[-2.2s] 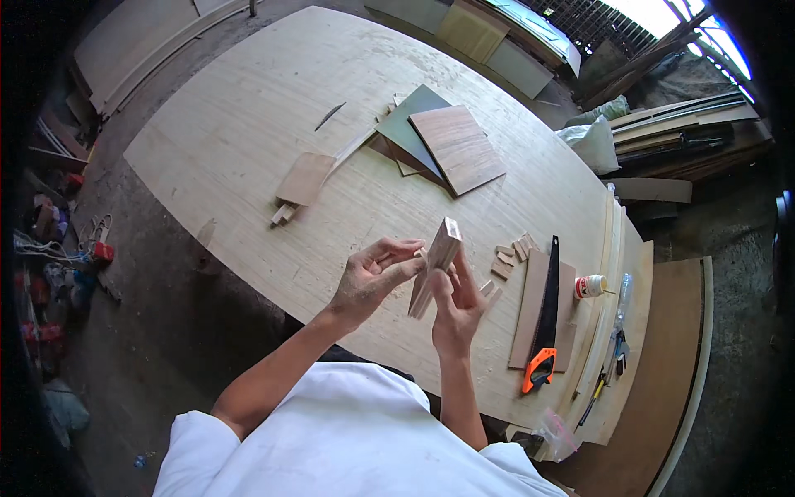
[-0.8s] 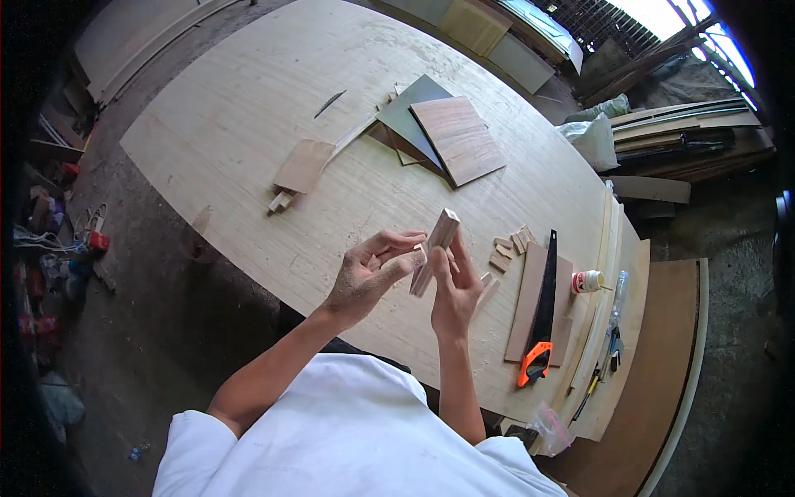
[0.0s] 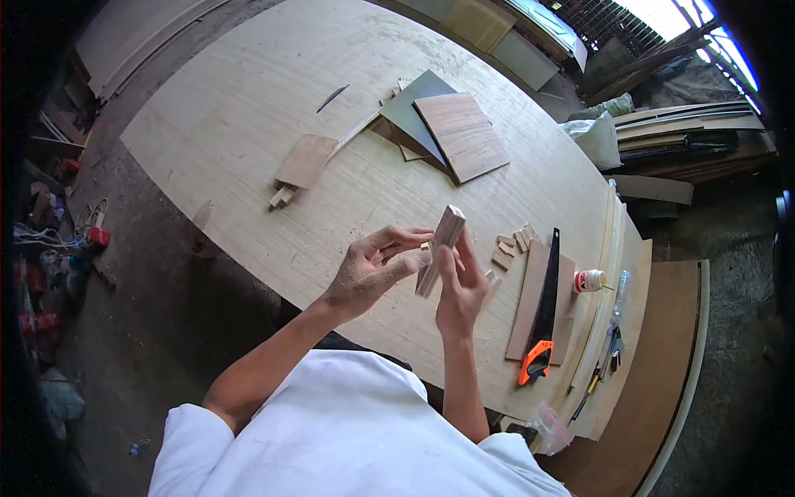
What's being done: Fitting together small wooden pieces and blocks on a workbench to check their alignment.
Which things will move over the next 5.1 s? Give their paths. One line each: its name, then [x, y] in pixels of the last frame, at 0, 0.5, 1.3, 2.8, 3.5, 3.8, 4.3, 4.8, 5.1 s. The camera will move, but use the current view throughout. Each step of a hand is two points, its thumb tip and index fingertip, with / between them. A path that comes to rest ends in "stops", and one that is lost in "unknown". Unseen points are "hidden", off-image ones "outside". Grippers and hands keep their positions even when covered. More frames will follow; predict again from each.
plywood sanding block: [440, 250] [440, 252] [441, 253] [432, 259] [435, 253] [444, 254] [442, 278] [407, 293] [439, 283]
small wooden piece: [425, 248] [424, 249] [423, 256] [418, 251] [419, 256] [425, 250] [415, 234] [417, 247] [401, 239]
left hand: [420, 261]/[424, 243] [417, 263]/[423, 244] [417, 271]/[426, 250] [412, 268]/[421, 247] [413, 268]/[422, 245] [419, 267]/[423, 242] [398, 239]/[407, 221] [412, 267]/[407, 235] [398, 258]/[393, 225]
right hand: [438, 260]/[463, 226] [437, 262]/[463, 227] [437, 262]/[464, 228] [428, 267]/[455, 229] [427, 257]/[449, 227] [435, 263]/[460, 232] [435, 279]/[468, 255] [396, 319]/[431, 240] [427, 316]/[448, 252]

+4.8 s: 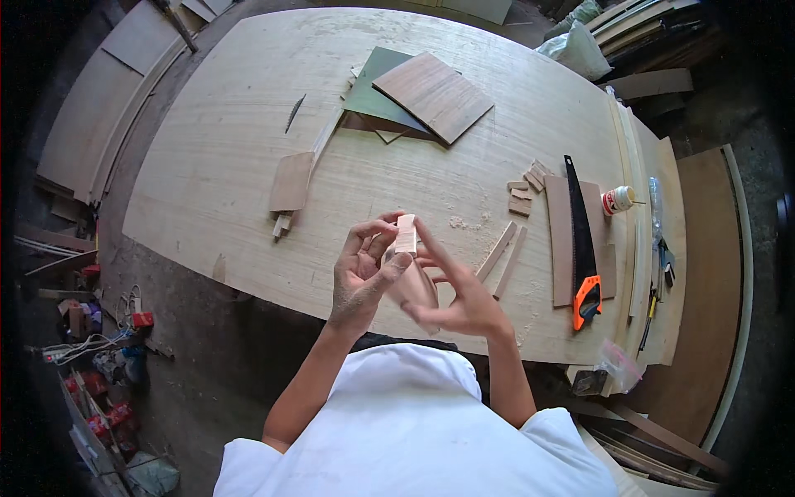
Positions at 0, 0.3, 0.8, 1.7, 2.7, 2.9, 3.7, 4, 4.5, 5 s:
plywood sanding block: [412, 283] [439, 265] [424, 258] [432, 237] [435, 239] [439, 235] [429, 238] [428, 237] [430, 243] [426, 245]
small wooden piece: [405, 235] [387, 232] [392, 233] [417, 249] [421, 244] [426, 244] [416, 245] stops
left hand: [405, 258]/[392, 226] [389, 253]/[375, 221] [390, 251]/[380, 222] [413, 275]/[412, 247] [415, 264]/[417, 244] [416, 265]/[419, 246] [406, 265]/[408, 246] stops
right hand: [410, 313]/[419, 221] [437, 303]/[439, 229] [429, 265]/[437, 219] [434, 249]/[454, 202] [434, 248]/[459, 200] [434, 249]/[462, 200] [423, 253]/[451, 203] [425, 248]/[452, 201] [427, 250]/[441, 207] [424, 247]/[431, 211]

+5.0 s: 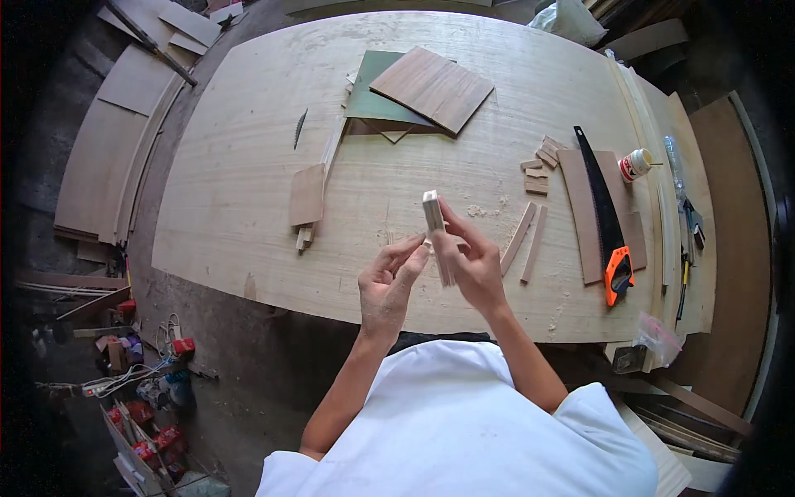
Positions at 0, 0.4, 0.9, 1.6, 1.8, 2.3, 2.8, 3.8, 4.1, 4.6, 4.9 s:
plywood sanding block: [439, 237] [434, 244] [429, 245] [432, 247] [431, 256] [432, 265] [427, 270] [437, 254] [436, 259] [434, 252] [430, 247]
small wooden piece: [427, 244] [421, 237] [414, 237] [412, 236] [410, 239] [410, 236] [406, 232] [415, 233] [413, 244] [412, 240] [409, 238]
left hand: [422, 255]/[420, 237] [418, 252]/[417, 236] [412, 251]/[411, 238] [404, 249]/[405, 236] [405, 250]/[404, 237] [405, 250]/[404, 234] [402, 251]/[402, 238] [406, 251]/[407, 237] [404, 255]/[405, 241] stops
right hand: [436, 240]/[439, 203] [434, 242]/[438, 203] [428, 244]/[431, 208] [428, 255]/[431, 216] [429, 264]/[432, 223] [431, 271]/[436, 225] [430, 271]/[432, 228] [430, 262]/[437, 220] [429, 268]/[434, 229] [426, 263]/[432, 224] [425, 262]/[431, 219]

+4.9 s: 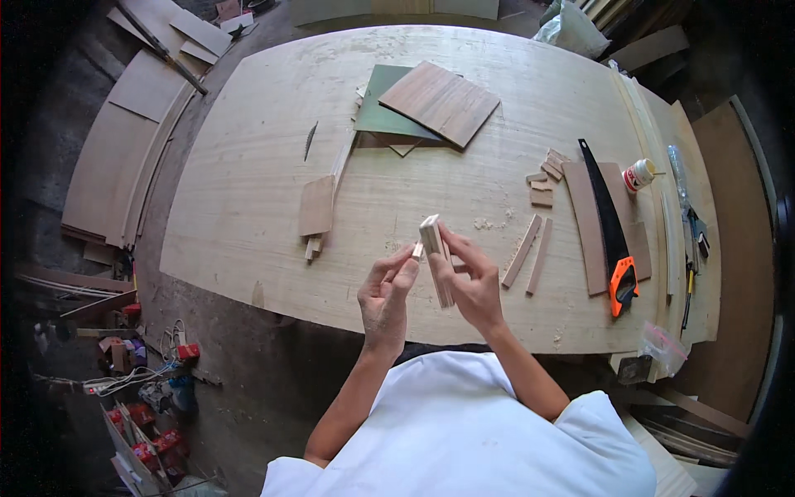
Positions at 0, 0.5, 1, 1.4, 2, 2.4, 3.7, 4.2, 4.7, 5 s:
plywood sanding block: [437, 261] [437, 256] [432, 251] [438, 252] [444, 250] [447, 243] [467, 257] stops
small wooden piece: [417, 251] [418, 254] [416, 247] [424, 244] [429, 235] [432, 241] [445, 253] stops
left hand: [407, 266]/[408, 251] [405, 271]/[407, 256] [409, 264]/[410, 248] [417, 262]/[420, 244] [423, 258]/[425, 238] [424, 261]/[424, 240] [430, 267]/[435, 256] [435, 263]/[437, 253] stops
right hand: [432, 275]/[438, 234] [429, 271]/[437, 230] [425, 269]/[444, 219] [435, 257]/[451, 213] [441, 259]/[454, 213] [443, 249]/[450, 210] [463, 259]/[457, 223] stops

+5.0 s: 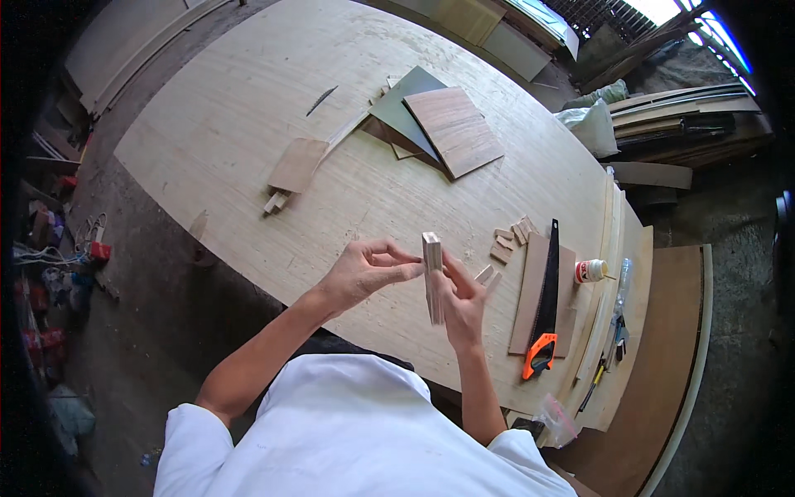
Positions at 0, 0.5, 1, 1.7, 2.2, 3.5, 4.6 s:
plywood sanding block: [434, 277] [433, 279] [425, 276] [421, 275] [424, 277] [399, 273] [408, 279]
small wooden piece: [422, 263] hidden hidden hidden [400, 250] [404, 262] [411, 266]
left hand: [415, 269]/[414, 265] [411, 267]/[412, 261] [409, 268]/[407, 263] [404, 268]/[405, 259] [390, 263]/[393, 254] [393, 272]/[394, 256] [393, 274]/[397, 260]
right hand: [431, 281]/[439, 248] [429, 281]/[440, 244] [425, 274]/[434, 245] [421, 276]/[430, 244] [428, 270]/[434, 250] [412, 268]/[420, 242] [407, 283]/[418, 253]

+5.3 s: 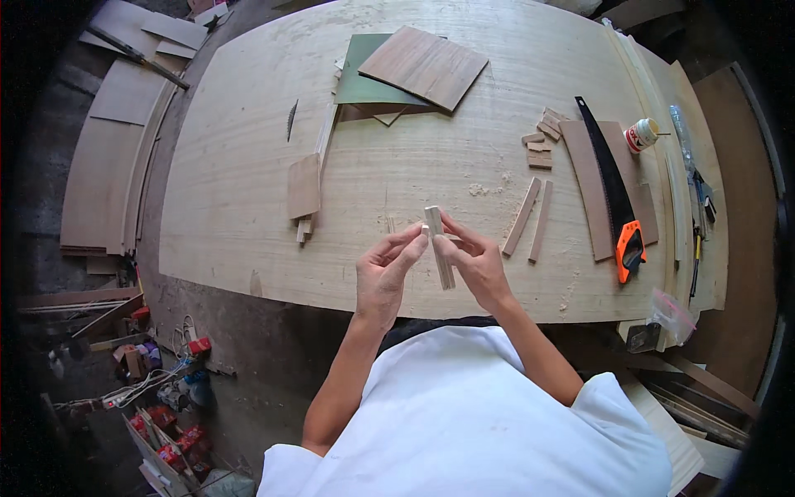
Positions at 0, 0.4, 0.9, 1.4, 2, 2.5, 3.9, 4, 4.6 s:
plywood sanding block: [440, 247] [437, 250] [485, 227] [490, 238] [482, 212] [460, 189] [558, 163] [557, 151] [557, 160]
small wooden piece: [425, 231] [418, 223] [373, 215] [390, 187] stops
small wooden piece: [391, 226] [391, 226] [391, 226] [392, 240] [388, 196] [378, 184] stops
small wooden piece: [539, 147] [539, 147] [539, 147] [539, 147] [539, 147] [539, 147] [465, 154] [471, 156] hidden
left hand: [417, 241]/[417, 223] [414, 240]/[414, 224] [382, 225]/[365, 203] [390, 226]/[375, 209] [383, 196]/[372, 185] [390, 203]/[381, 167] [474, 173]/[458, 147] [480, 172]/[462, 149] [548, 158]/[555, 120]
right hand: [437, 245]/[439, 209] [434, 247]/[437, 209] [483, 223]/[491, 199] [493, 229]/[501, 212] [487, 201]/[490, 178] [469, 219]/[446, 177] [564, 151]/[562, 151] [558, 135]/[563, 138] [564, 151]/[569, 148]

